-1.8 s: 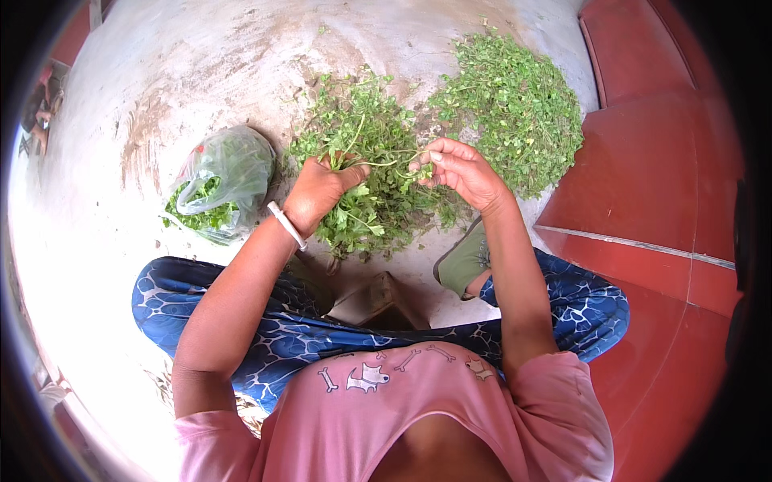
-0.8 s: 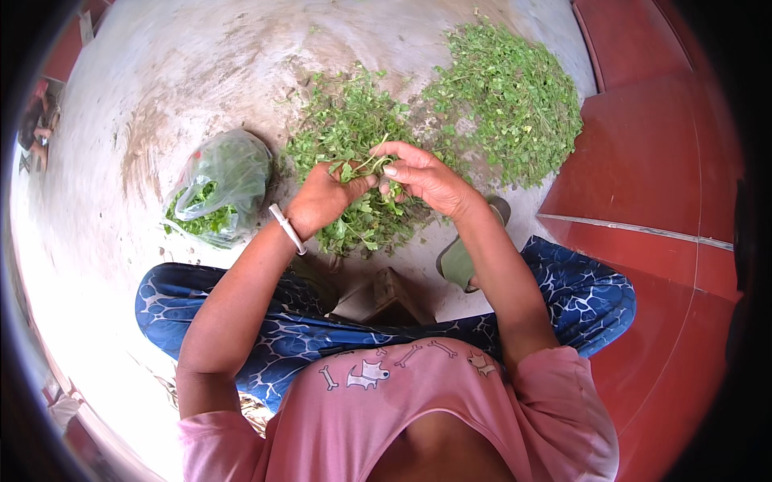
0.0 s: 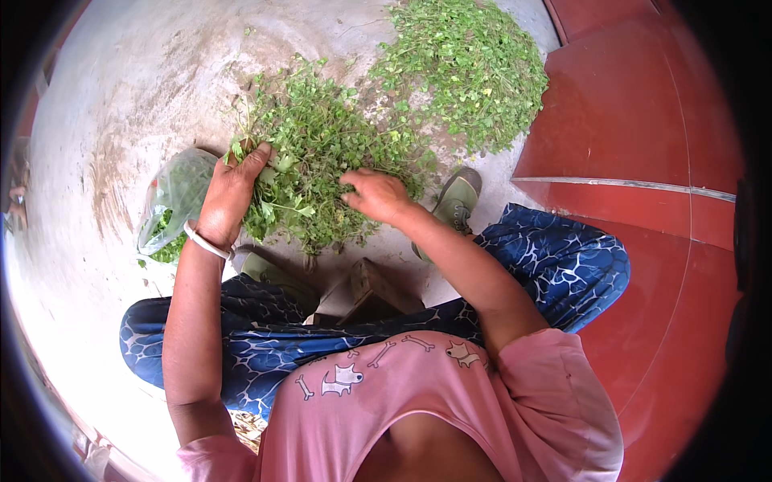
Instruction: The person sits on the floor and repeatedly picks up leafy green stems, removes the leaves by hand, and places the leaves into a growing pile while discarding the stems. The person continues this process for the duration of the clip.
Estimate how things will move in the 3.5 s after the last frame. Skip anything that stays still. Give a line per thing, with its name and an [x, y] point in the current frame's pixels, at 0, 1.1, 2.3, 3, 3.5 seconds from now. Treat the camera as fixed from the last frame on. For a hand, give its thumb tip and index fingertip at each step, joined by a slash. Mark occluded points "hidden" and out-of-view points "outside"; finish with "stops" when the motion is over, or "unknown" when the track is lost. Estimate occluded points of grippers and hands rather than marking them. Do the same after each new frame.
bunch of leafy green stems: [265, 187] [283, 198] [274, 195] [278, 198] [295, 206]
thin green sprig: hidden hidden hidden [420, 160] [369, 151]
left hand: [268, 147]/[274, 148] [292, 160]/[293, 156] [276, 166]/[280, 166] [281, 159]/[285, 155] [306, 168]/[308, 163]
right hand: [347, 196]/[346, 182] [379, 150]/[381, 153] [302, 171]/[299, 179] [425, 176]/[418, 172] [370, 141]/[370, 145]

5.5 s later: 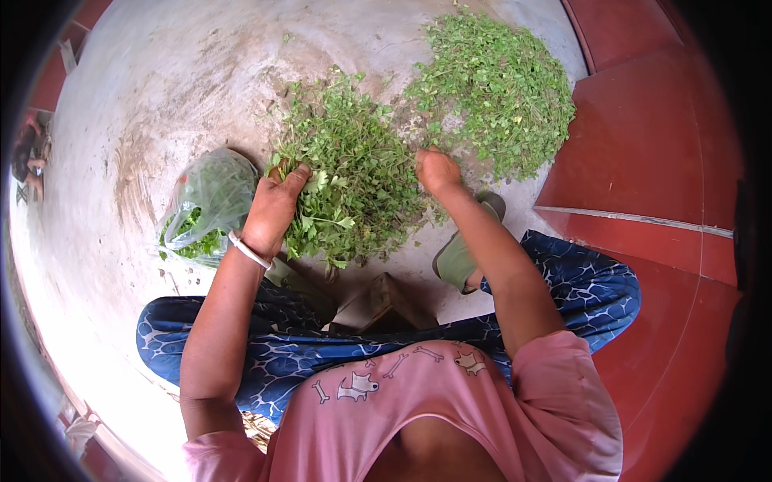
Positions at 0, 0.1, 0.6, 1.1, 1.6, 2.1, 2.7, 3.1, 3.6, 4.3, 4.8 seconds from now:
bunch of leafy green stems: [305, 204] [303, 203] [308, 207] [299, 200] [303, 209] [324, 212] [330, 213] [334, 214] [325, 219] [303, 206] [296, 206]
leafy green sprig: hidden hidden hidden hidden [389, 191] [382, 167] [346, 172] [340, 172] [330, 175] hidden hidden
left hand: [305, 168]/[311, 165] [304, 166]/[309, 164] [314, 173]/[318, 173] [303, 165]/[304, 162] [307, 172]/[311, 173] [329, 177]/[329, 171] [333, 177]/[337, 167] [344, 183]/[342, 175] [338, 184]/[342, 176] [301, 176]/[308, 175] [293, 170]/[299, 167]
right hand: [415, 167]/[420, 161] [414, 165]/[416, 165] [411, 153]/[405, 157] [408, 171]/[410, 167] [388, 200]/[395, 196] [386, 162]/[379, 158] [357, 170]/[349, 159] [352, 170]/[346, 161] [342, 170]/[334, 165] [336, 176]/[331, 175] [433, 149]/[444, 144]

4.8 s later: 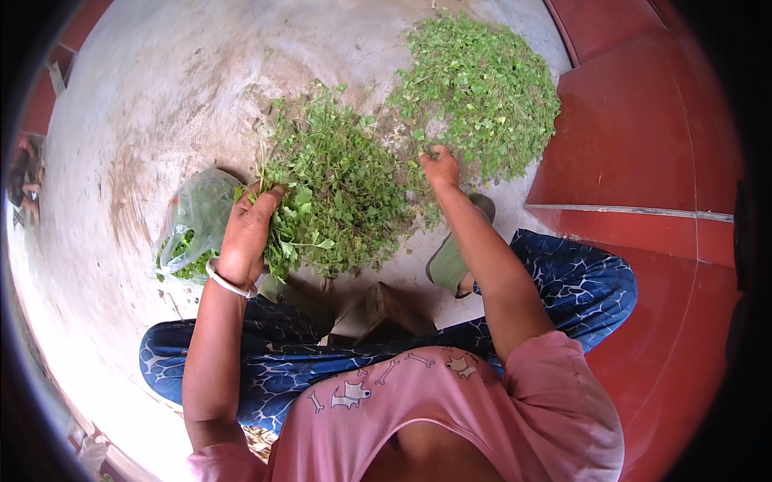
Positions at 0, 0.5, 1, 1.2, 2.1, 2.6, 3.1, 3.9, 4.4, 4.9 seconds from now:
bunch of leafy green stems: [285, 224] [295, 229] [309, 225] [305, 224] [303, 222] [310, 229] [311, 219] [306, 221] [304, 229] [311, 227]
left hand: [280, 189]/[286, 185] [293, 193]/[300, 192] [308, 196]/[311, 199] [306, 189]/[310, 187] [300, 194]/[305, 185] [310, 196]/[313, 191] [305, 186]/[309, 179] [298, 189]/[305, 181] [302, 197]/[308, 190] [309, 196]/[305, 187]
right hand: [421, 155]/[432, 149] [370, 140]/[368, 122] [406, 157]/[402, 150] [409, 178]/[402, 171] [344, 185]/[342, 167] [468, 150]/[466, 139] [404, 197]/[393, 182] [421, 164]/[419, 160] [433, 173]/[426, 163] [435, 174]/[436, 170]

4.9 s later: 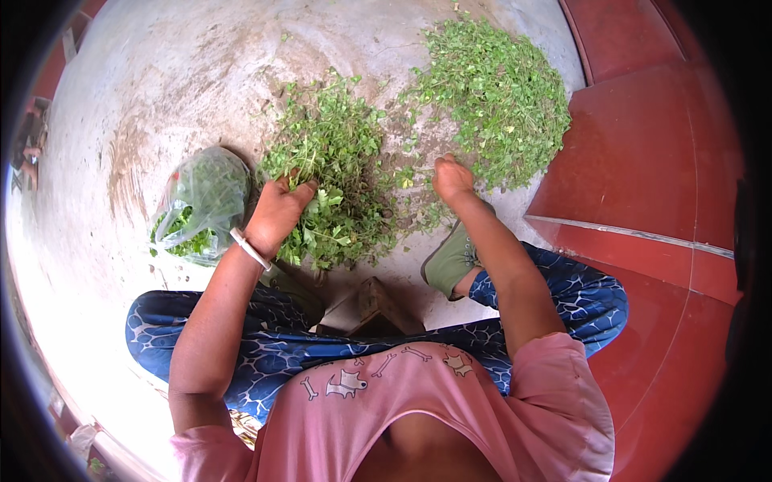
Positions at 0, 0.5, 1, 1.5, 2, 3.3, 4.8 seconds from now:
bunch of leafy green stems: [311, 214] [313, 212] [311, 217] [319, 212] [325, 229] [307, 233] [326, 224]
thin green sprig: hidden hidden hidden hidden hidden [429, 159] [348, 200]
left hand: [313, 183]/[309, 174] [314, 182]/[314, 173] [312, 187]/[307, 178] [321, 181]/[316, 171] [326, 200]/[328, 195] [317, 201]/[305, 188] [327, 208]/[323, 201]
right hand: [439, 175]/[440, 171] [441, 163]/[438, 156] [429, 175]/[426, 172] [430, 145]/[426, 143] [345, 209]/[340, 207] [431, 156]/[430, 154] [356, 208]/[354, 207]

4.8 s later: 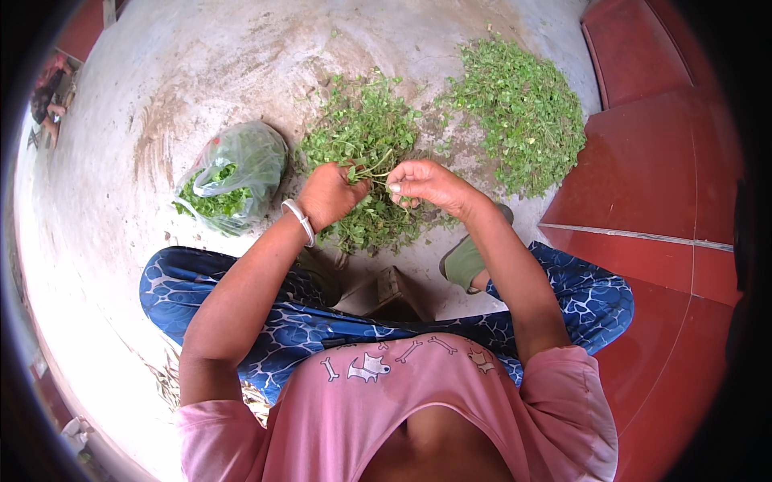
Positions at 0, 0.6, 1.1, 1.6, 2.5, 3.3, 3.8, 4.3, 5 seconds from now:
bunch of leafy green stems: [361, 202] [243, 160] [214, 221] [225, 228] [232, 196] [217, 186] stops
handful of leafy greens: hidden hidden hidden hidden hidden hidden hidden [508, 84] [540, 80]
left hand: [365, 186]/[362, 179] [238, 122]/[249, 121] [186, 204]/[199, 200] [218, 202]/[220, 203] [220, 153]/[215, 144] [168, 128]/[173, 128] [373, 138]/[374, 126] [435, 189]/[436, 180] [451, 204]/[450, 190]
right hand: [393, 188]/[390, 188] [408, 170]/[406, 157] [382, 179]/[379, 173] [374, 191]/[372, 189] [372, 222]/[371, 222] [404, 169]/[404, 168] [451, 153]/[458, 135] [476, 113]/[467, 91] [543, 85]/[550, 68]

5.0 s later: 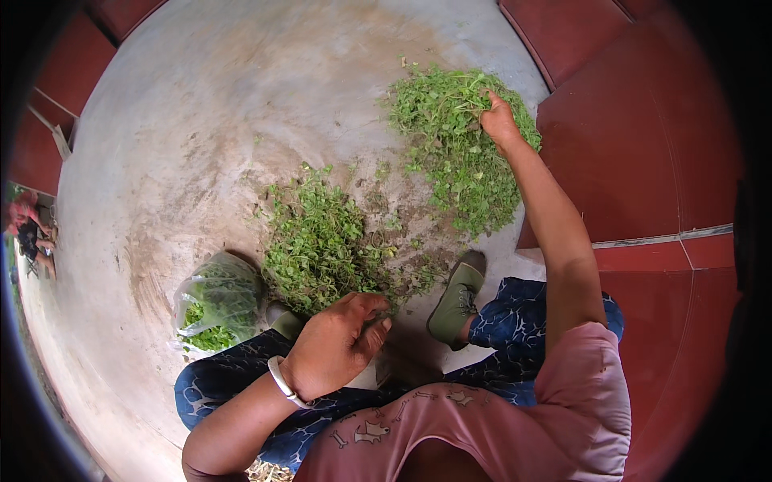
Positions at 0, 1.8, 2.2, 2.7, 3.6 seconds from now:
handful of leafy greens: [468, 106] [398, 231] stops
left hand: [384, 327]/[383, 309] [368, 364]/[370, 356] stops
right hand: [472, 112]/[474, 88] [425, 214]/[424, 190] [384, 255]/[374, 245] [426, 242]/[421, 229] [367, 292]/[362, 271]

